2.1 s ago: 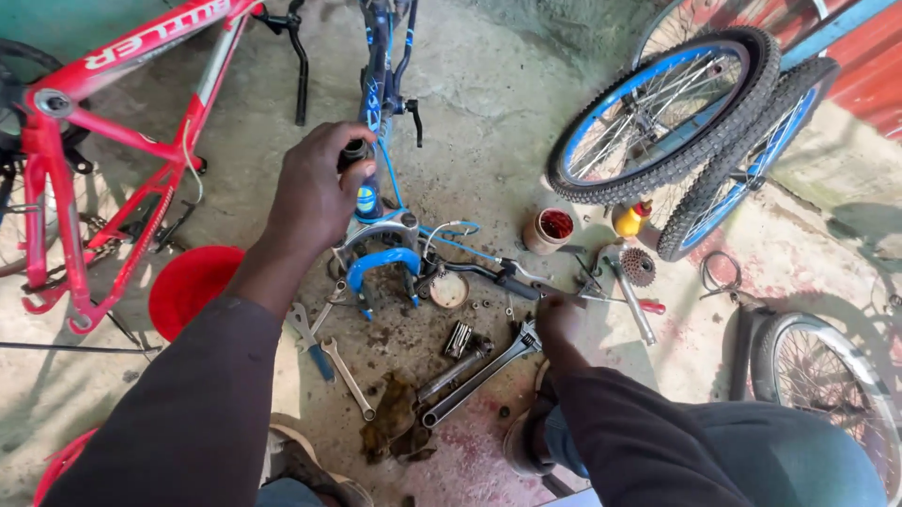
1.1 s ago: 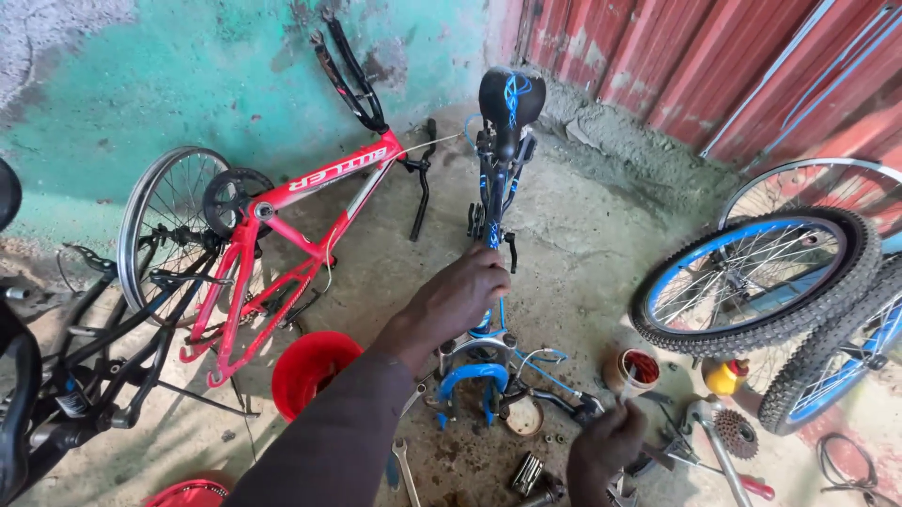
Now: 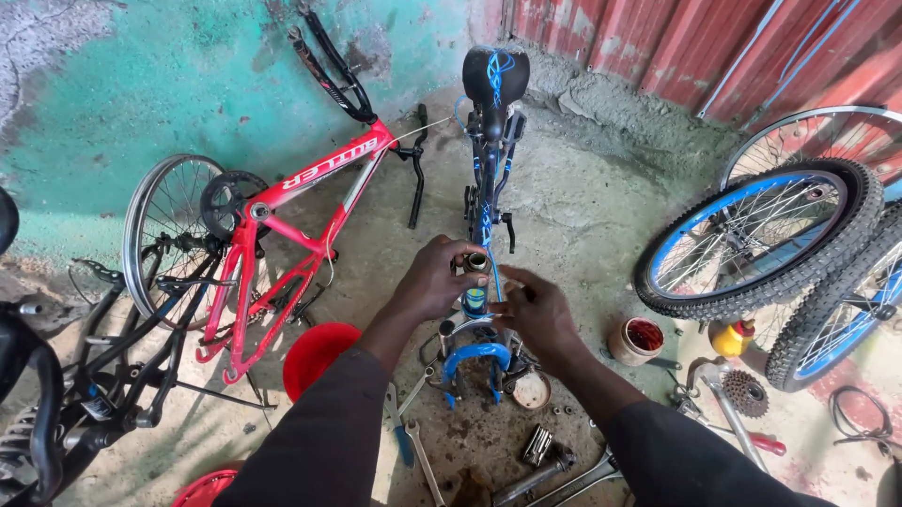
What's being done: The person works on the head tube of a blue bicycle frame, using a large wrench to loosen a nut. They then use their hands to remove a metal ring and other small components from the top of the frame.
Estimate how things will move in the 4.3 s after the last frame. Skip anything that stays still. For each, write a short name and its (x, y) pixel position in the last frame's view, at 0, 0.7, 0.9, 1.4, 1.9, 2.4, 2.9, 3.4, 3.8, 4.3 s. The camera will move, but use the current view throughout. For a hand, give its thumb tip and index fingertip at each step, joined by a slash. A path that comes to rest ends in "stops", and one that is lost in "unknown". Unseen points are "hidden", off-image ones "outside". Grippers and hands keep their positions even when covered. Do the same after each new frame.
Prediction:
thin metal pick tool: (499, 290) (510, 278) (507, 277) (504, 279) (498, 277) (496, 275) (500, 275) (502, 268) (493, 279) (479, 286)
right hand: (509, 283)/(501, 270) (525, 285)/(515, 285) (525, 286)/(517, 286) (518, 290)/(506, 289) (511, 293)/(499, 288) (510, 285)/(501, 291) (513, 284)/(501, 281) (519, 277)/(508, 277) (511, 285)/(498, 280) (500, 300)/(478, 287)

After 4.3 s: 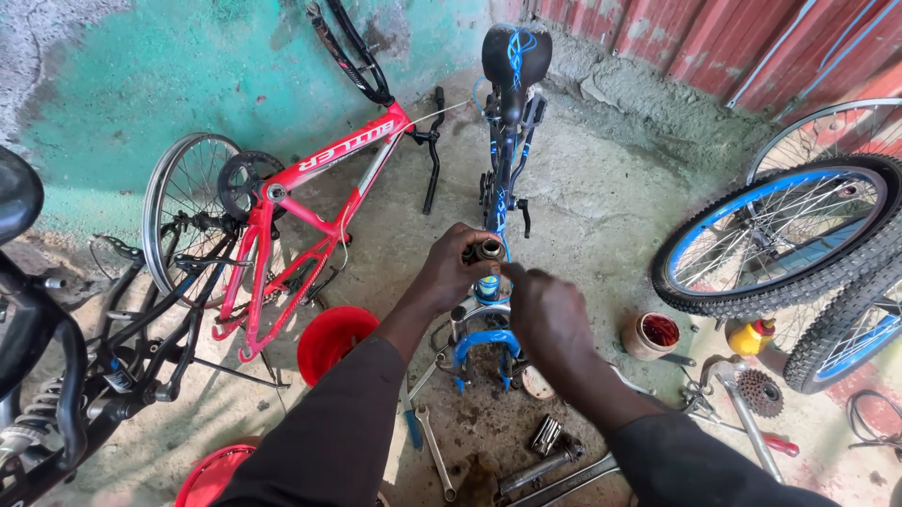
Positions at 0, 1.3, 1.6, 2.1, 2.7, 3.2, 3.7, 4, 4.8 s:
thin metal pick tool: (502, 270) (516, 258) (516, 261) (507, 260) (503, 268) (512, 264) (517, 257) (513, 262) (506, 267)
left hand: (503, 267)/(499, 241) (488, 254)/(494, 235) stops
right hand: (523, 285)/(500, 271) (530, 274)/(515, 261) (526, 270)/(512, 260) (518, 274)/(505, 259) (510, 278)/(500, 269) (524, 277)/(521, 271) (532, 270)/(528, 268) (518, 271)/(514, 269) (516, 272)/(516, 280)

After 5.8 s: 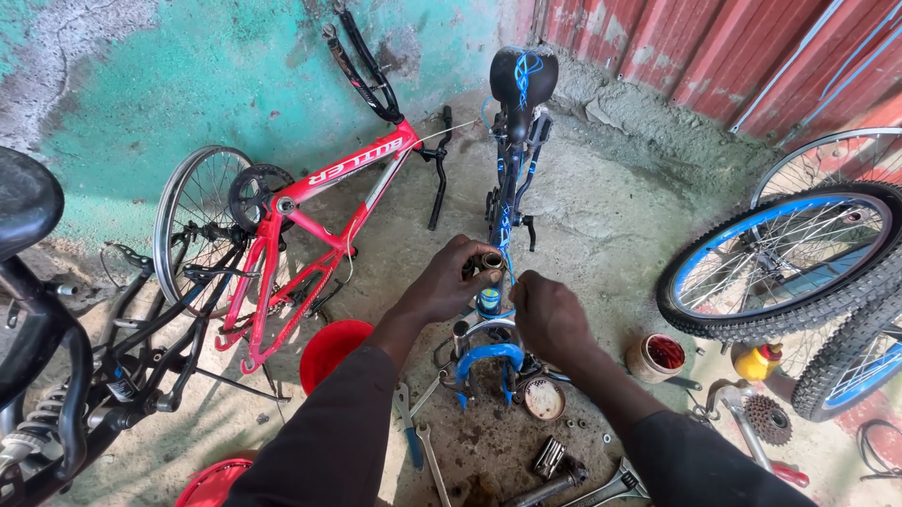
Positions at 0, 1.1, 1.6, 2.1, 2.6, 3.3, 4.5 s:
blue bicycle frame: (500, 218) (507, 225) (514, 225) (510, 235) (510, 235) (479, 248) (469, 240)
thin metal pick tool: (510, 283) (521, 257) (528, 266) (555, 265) (553, 451) (502, 476) (502, 476)
metal headset ring: (490, 262) (505, 267) (512, 264) (503, 269) (503, 269) (458, 299) (449, 292)
left hand: (496, 268)/(498, 252) (491, 308)/(482, 295) (475, 282)/(475, 289) (474, 282)/(480, 304) (461, 309)/(463, 323) (443, 321)/(453, 346) (445, 310)/(455, 330)
right hand: (520, 290)/(516, 304) (495, 275)/(513, 261) (498, 268)/(514, 257) (540, 280)/(540, 286) (564, 436)/(570, 437) (480, 310)/(490, 279) (465, 287)/(486, 264)

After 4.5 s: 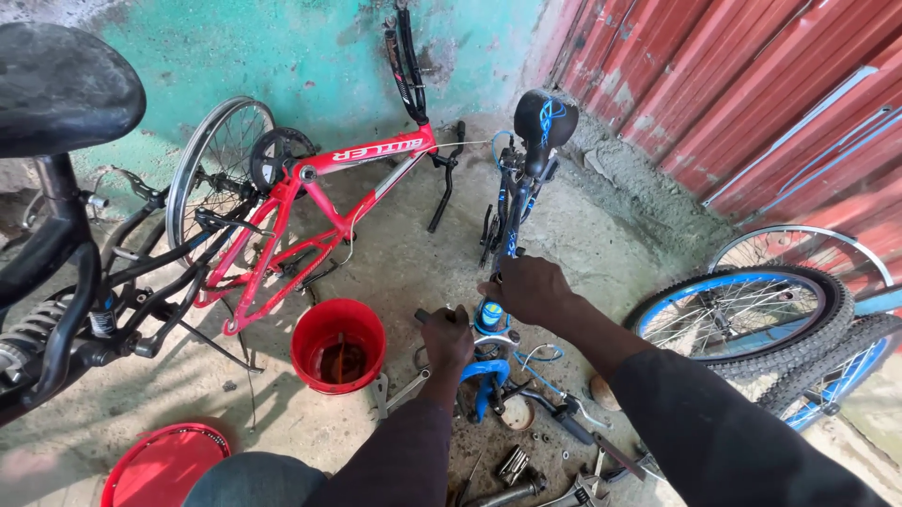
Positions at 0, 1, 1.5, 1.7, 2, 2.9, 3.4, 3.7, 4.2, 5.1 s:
blue bicycle frame: (507, 242) (510, 235) (516, 232) (522, 242) (537, 240) (525, 244) stops
metal headset ring: (498, 280) (504, 279) (516, 272) (523, 279) (540, 279) (523, 277) (532, 279) (528, 278) (521, 282) (522, 282)
left hand: (455, 306)/(461, 327) (454, 308)/(460, 327) (446, 303)/(456, 316) (443, 274)/(457, 267) (452, 268)/(463, 266) (504, 295)/(490, 278) (470, 339)/(464, 340) stops
right hand: (488, 286)/(507, 269) (498, 309)/(495, 265) (506, 297)/(502, 261) (517, 284)/(518, 267) (504, 269)/(511, 259) (524, 286)/(510, 271) (504, 297)/(500, 290) (497, 291)/(512, 283) (493, 298)/(496, 274) (512, 297)/(491, 280)

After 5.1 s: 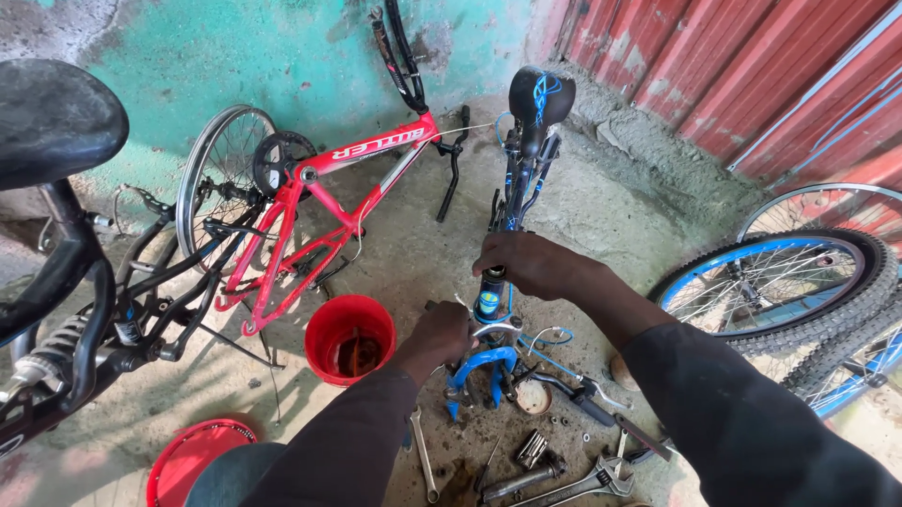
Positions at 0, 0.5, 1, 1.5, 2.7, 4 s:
left hand: (473, 332)/(462, 334) (467, 338)/(460, 339) (466, 303)/(456, 285) (470, 301)/(466, 272) (468, 375)/(461, 365) (499, 315)/(507, 302)
right hand: (504, 284)/(481, 268) (495, 287)/(476, 266) (498, 290)/(486, 273) (495, 284)/(480, 262) (502, 278)/(485, 266) (518, 337)/(517, 334)

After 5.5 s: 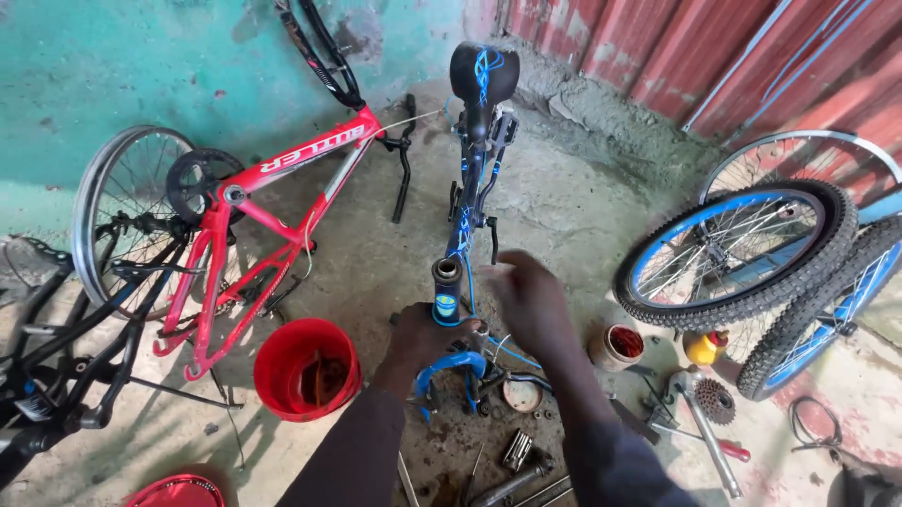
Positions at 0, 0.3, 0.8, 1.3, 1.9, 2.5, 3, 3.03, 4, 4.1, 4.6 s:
blue bicycle frame: (461, 232) (457, 218) (453, 219) (455, 225) (499, 237) (519, 232) (520, 229) (519, 229) (490, 219) (489, 218) (480, 214)
metal headset ring: hidden hidden (455, 268) (462, 270) (542, 266) (571, 265) (565, 263) (558, 263) (473, 265) (474, 265) (466, 263)
left hand: (483, 321)/(455, 334) (476, 322)/(452, 334) (475, 324)/(451, 326) (483, 334)/(462, 329) (520, 333)/(495, 332) (540, 331)/(516, 322) (526, 332)/(511, 321) (522, 334)/(508, 322) (484, 329)/(461, 328) stops
right hand: (502, 278)/(505, 267) (430, 268)/(459, 262) (442, 255)/(464, 262) (457, 287)/(445, 263) (531, 286)/(526, 259) (561, 274)/(583, 266) (555, 275)/(567, 267) (550, 277)/(560, 266) (475, 284)/(470, 261) (474, 285)/(470, 258) (458, 277)/(475, 261)

